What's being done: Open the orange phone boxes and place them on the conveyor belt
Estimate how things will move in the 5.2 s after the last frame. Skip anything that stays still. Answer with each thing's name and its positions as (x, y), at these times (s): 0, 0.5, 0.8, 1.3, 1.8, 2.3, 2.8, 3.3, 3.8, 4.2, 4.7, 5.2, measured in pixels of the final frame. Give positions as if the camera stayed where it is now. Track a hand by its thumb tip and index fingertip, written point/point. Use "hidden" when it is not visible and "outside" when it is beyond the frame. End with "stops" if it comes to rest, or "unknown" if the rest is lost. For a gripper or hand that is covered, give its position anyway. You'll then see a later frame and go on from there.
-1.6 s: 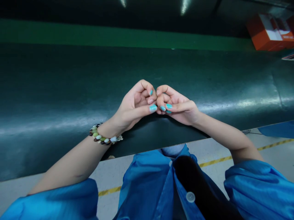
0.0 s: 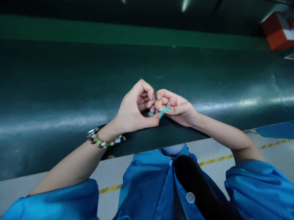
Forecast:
left hand: (166, 119)/(150, 101) (163, 117)/(152, 102) (161, 115)/(153, 105) (162, 110)/(163, 107) (160, 111)/(161, 109) (160, 112)/(160, 110) (160, 112)/(159, 110) (163, 113)/(161, 110) (162, 112)/(161, 109) (162, 112)/(162, 108) (160, 110)/(161, 107) (160, 110)/(162, 106)

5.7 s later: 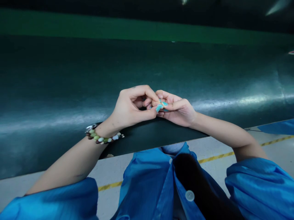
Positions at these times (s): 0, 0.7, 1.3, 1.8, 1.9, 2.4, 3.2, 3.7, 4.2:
left hand: (161, 110)/(157, 107) (164, 110)/(157, 106) (163, 111)/(157, 106) (162, 110)/(159, 105) (162, 110)/(159, 105) (160, 111)/(156, 109) (160, 116)/(157, 110) (161, 118)/(156, 113) (160, 118)/(156, 114)
right hand: (163, 108)/(161, 100) (163, 107)/(161, 100) (162, 106)/(160, 99) (163, 107)/(161, 99) (164, 107)/(161, 99) (162, 110)/(158, 101) (160, 112)/(162, 103) (162, 114)/(162, 105) (162, 116)/(163, 107)

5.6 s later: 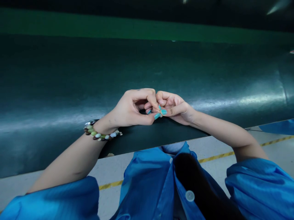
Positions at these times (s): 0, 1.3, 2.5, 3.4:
left hand: (162, 119)/(155, 113) (163, 118)/(158, 112) (163, 117)/(157, 111) (125, 63)/(126, 62)
right hand: (164, 115)/(163, 105) (167, 114)/(164, 104) (165, 114)/(164, 104) (150, 110)/(140, 87)

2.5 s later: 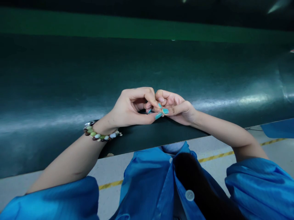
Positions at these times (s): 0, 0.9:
left hand: (162, 117)/(157, 111) (124, 62)/(126, 61)
right hand: (165, 114)/(164, 103) (150, 110)/(139, 87)

